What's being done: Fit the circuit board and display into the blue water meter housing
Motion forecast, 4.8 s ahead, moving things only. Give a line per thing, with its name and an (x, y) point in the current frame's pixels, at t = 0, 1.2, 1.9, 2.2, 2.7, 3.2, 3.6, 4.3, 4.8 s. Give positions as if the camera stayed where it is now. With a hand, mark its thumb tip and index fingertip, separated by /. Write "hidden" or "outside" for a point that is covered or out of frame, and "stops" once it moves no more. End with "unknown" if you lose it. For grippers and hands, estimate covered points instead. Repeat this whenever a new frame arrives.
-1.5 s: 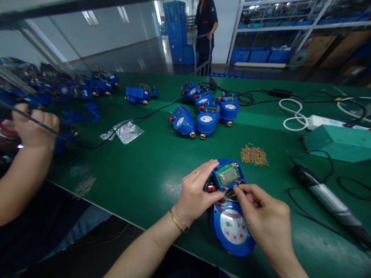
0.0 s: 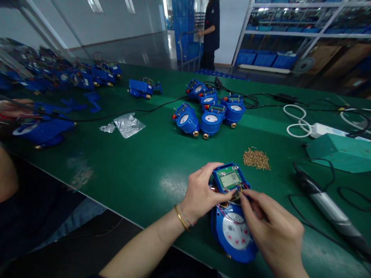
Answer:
left hand: (234, 191)/(227, 168) (234, 194)/(232, 169) (234, 192)/(232, 169) (234, 190)/(236, 171) (232, 189)/(235, 171) (233, 189)/(224, 164) (232, 189)/(222, 163) (240, 195)/(223, 170) (238, 195)/(221, 173)
right hand: (243, 199)/(243, 196) (245, 192)/(243, 196) (244, 190)/(243, 193) (242, 191)/(247, 198) (241, 193)/(247, 199) (242, 195)/(242, 197) (238, 195)/(236, 196) (233, 201)/(230, 197) (230, 202)/(227, 204)

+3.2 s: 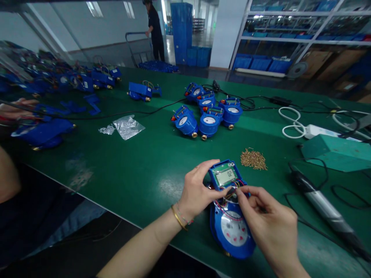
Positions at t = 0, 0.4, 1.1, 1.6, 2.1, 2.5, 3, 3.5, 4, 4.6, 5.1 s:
left hand: (230, 188)/(222, 164) (230, 188)/(220, 163) (237, 193)/(221, 170) (235, 193)/(219, 172) (231, 190)/(219, 171) (231, 190)/(218, 171) (229, 191)/(219, 168) (230, 191)/(219, 168) (231, 190)/(220, 167) (231, 191)/(219, 169) (231, 191)/(218, 171)
right hand: (239, 194)/(240, 195) (236, 193)/(233, 194) (230, 199)/(228, 196) (228, 200)/(225, 203) (235, 198)/(234, 198) (235, 194)/(239, 189) (234, 191)/(232, 192) (235, 195)/(232, 197) (231, 198)/(230, 199) (231, 198)/(230, 196) (228, 198)/(228, 202)

